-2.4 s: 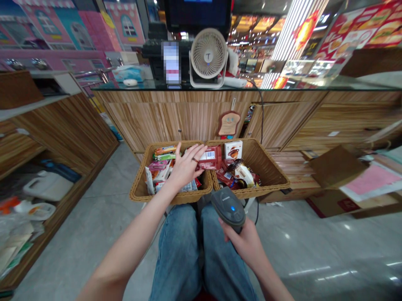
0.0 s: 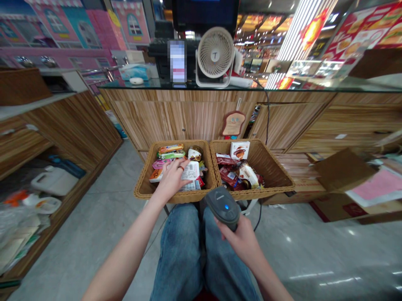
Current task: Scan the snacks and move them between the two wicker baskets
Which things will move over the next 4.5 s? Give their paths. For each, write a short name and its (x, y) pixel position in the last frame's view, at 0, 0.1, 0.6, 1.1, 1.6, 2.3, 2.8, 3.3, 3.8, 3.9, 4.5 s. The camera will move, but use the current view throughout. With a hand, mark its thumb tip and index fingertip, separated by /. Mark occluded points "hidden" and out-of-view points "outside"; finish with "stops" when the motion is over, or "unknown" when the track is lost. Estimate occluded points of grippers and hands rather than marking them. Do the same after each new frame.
gray barcode scanner: (223, 207) (219, 206) (214, 206) (225, 210) (236, 212) (229, 212) (231, 211) (229, 210) (228, 211) (225, 210) (223, 202)
small white snack packet: (190, 171) (190, 171) (190, 170) (196, 166) (227, 157) stops
left hand: (188, 177)/(190, 160) (188, 177)/(190, 160) (187, 176)/(191, 160) (195, 174)/(198, 155) (219, 159)/(232, 142) (201, 166)/(190, 161) (196, 162)/(187, 158) (183, 160)/(177, 162) (185, 169)/(181, 159) (185, 169)/(181, 159) (185, 168)/(183, 155)
right hand: (217, 218)/(218, 223) (215, 217)/(215, 218) (212, 218)/(210, 213) (221, 222)/(221, 222) (230, 222)/(231, 228) (224, 223)/(225, 227) (225, 223)/(226, 227) (223, 222)/(224, 228) (223, 222)/(224, 226) (220, 221)/(221, 225) (214, 213)/(218, 223)

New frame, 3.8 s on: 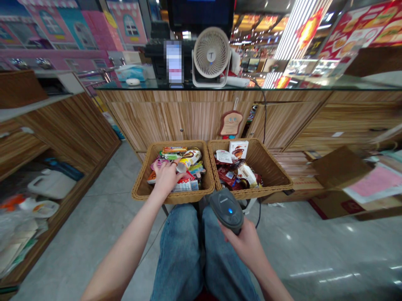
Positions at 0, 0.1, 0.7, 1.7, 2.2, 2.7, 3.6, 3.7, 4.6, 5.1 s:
gray barcode scanner: (227, 211) (223, 210) (221, 202) (233, 209) (246, 211) (236, 209) (222, 204) stops
yellow and white drink bottle: (189, 160) (189, 160) (190, 157) (204, 155) (256, 161) (260, 167) stops
blue, white and red snack box: (182, 186) (182, 186) (182, 186) (182, 186) (182, 186) (182, 186) (178, 178) (179, 175) (184, 172) (188, 174)
left hand: (183, 169)/(179, 159) (183, 170)/(180, 159) (183, 169)/(181, 155) (195, 168)/(190, 151) (261, 172)/(263, 154) (202, 172)/(205, 160) (182, 170)/(181, 172) (184, 165)/(182, 167) (181, 190)/(177, 168) (177, 187)/(177, 165)
right hand: (221, 222)/(223, 226) (218, 221)/(219, 225) (213, 213)/(216, 223) (222, 220)/(228, 232) (232, 222)/(241, 239) (225, 221)/(234, 240) (212, 213)/(220, 231) stops

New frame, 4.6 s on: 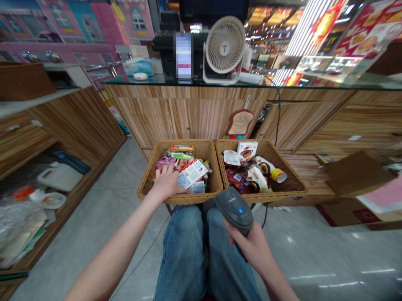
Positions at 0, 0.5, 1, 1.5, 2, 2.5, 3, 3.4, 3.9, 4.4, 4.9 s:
gray barcode scanner: (236, 211) (235, 211) (218, 207) (211, 202) (227, 211) (233, 215) stops
blue, white and red snack box: (192, 173) (196, 175) (196, 174) (195, 175) (196, 167) (245, 155) (240, 159) stops
red and white snack box: (193, 180) (193, 180) (193, 180) (193, 180) (193, 180) (193, 180) (193, 180) (193, 180) (185, 182) (189, 163) (188, 173)
left hand: (187, 190)/(183, 167) (183, 187)/(183, 164) (184, 181)/(186, 162) (183, 181)/(186, 163) (180, 175)/(187, 155) (229, 162)/(226, 138) (188, 168)/(186, 161) (186, 170)/(193, 168) (187, 169)/(186, 168) (180, 164)/(176, 151) (177, 182)/(176, 163)
right hand: (224, 222)/(232, 239) (223, 222)/(231, 239) (210, 220)/(215, 227) (205, 213)/(210, 217) (219, 222)/(223, 230) (224, 226)/(228, 236) (221, 226)/(228, 238) (222, 227)/(228, 239) (224, 226)/(230, 241) (224, 227)/(229, 239) (222, 226)/(227, 237)

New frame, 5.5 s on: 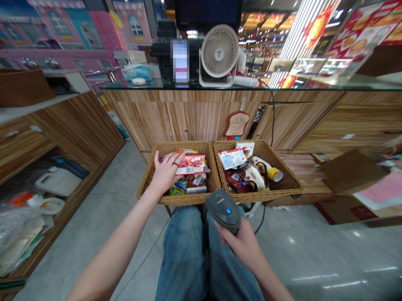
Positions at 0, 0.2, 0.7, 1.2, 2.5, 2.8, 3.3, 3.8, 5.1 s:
gray barcode scanner: (224, 211) (216, 205) (216, 206) (233, 213) (234, 212) (234, 212) (231, 213) (230, 201) (221, 192)
red and white snack box: (190, 165) (193, 165) (193, 164) (223, 152) (239, 155) stops
long orange snack stick pack: (187, 151) hidden hidden hidden (191, 153) (191, 154) (189, 156) (196, 158) (197, 164)
left hand: (181, 173)/(186, 152) (184, 172)/(187, 152) (183, 173)/(186, 152) (215, 162)/(214, 141) (188, 159)/(188, 156) (185, 159)/(187, 156) (184, 159)/(186, 158) (190, 160)/(193, 156) (193, 163)/(195, 161)
right hand: (216, 222)/(220, 229) (210, 217)/(213, 220) (208, 217)/(212, 222) (223, 223)/(227, 232) (225, 222)/(230, 234) (225, 223)/(228, 231) (223, 224)/(226, 233) (219, 210)/(223, 218) (213, 202)/(216, 212)

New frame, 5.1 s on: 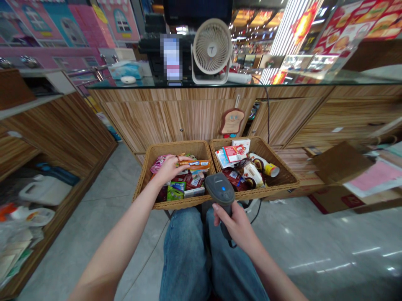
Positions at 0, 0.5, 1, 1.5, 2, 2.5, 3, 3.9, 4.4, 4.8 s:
gray barcode scanner: (220, 192) (238, 201) (241, 203) (238, 202) (235, 203) (234, 203) (231, 205) (222, 208) (241, 208) (246, 208)
long orange snack stick pack: (194, 165) (208, 161) (230, 177) stops
pink snack pouch: (158, 164) (158, 164) (158, 164) (158, 164) (168, 166) (180, 166) (191, 166) (199, 168) (243, 153) (247, 150)
left hand: (190, 163)/(192, 161) (208, 159)/(211, 158) (215, 165)/(217, 157) (176, 167)/(169, 165) (170, 177)/(167, 172) (174, 173)/(175, 162) (180, 170)/(189, 161) (187, 172)/(195, 163) (221, 159)/(231, 148) (236, 148)/(236, 136)
right hand: (213, 203)/(217, 212) (232, 213)/(233, 225) (233, 214)/(234, 228) (231, 215)/(232, 227) (228, 216)/(230, 229) (227, 216)/(229, 227) (224, 218)/(227, 227) (216, 222)/(219, 228) (234, 221)/(237, 234) (238, 219)/(242, 235)

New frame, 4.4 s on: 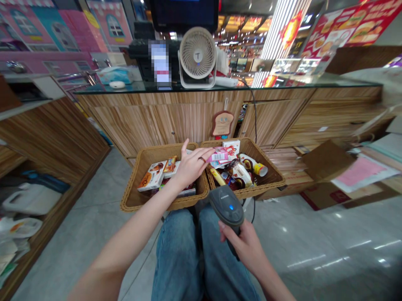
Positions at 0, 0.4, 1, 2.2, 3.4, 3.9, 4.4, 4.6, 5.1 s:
gray barcode scanner: (227, 208) (231, 208) (226, 208) (223, 208) (202, 215) (207, 217) (219, 213) (223, 214) (217, 214)
pink snack pouch: (218, 155) (230, 152) (235, 155) stops
white oval-ended snack package: (188, 154) (188, 154) (188, 154) (175, 168) (182, 168) (185, 169) (229, 148) (236, 146) (236, 146)
left hand: (209, 161)/(218, 150) (224, 150)/(224, 138) (176, 160)/(176, 148) (167, 178)/(167, 169) (171, 180)/(172, 164) (175, 181)/(174, 164) (219, 161)/(219, 137) (228, 166)/(228, 141) (177, 169)/(170, 152)
right hand: (219, 221)/(224, 234) (223, 219)/(228, 235) (218, 220)/(223, 234) (215, 223)/(220, 235) (197, 233)/(197, 227) (201, 234)/(201, 228) (212, 229)/(212, 226) (216, 229)/(218, 233) (211, 228)/(217, 238)

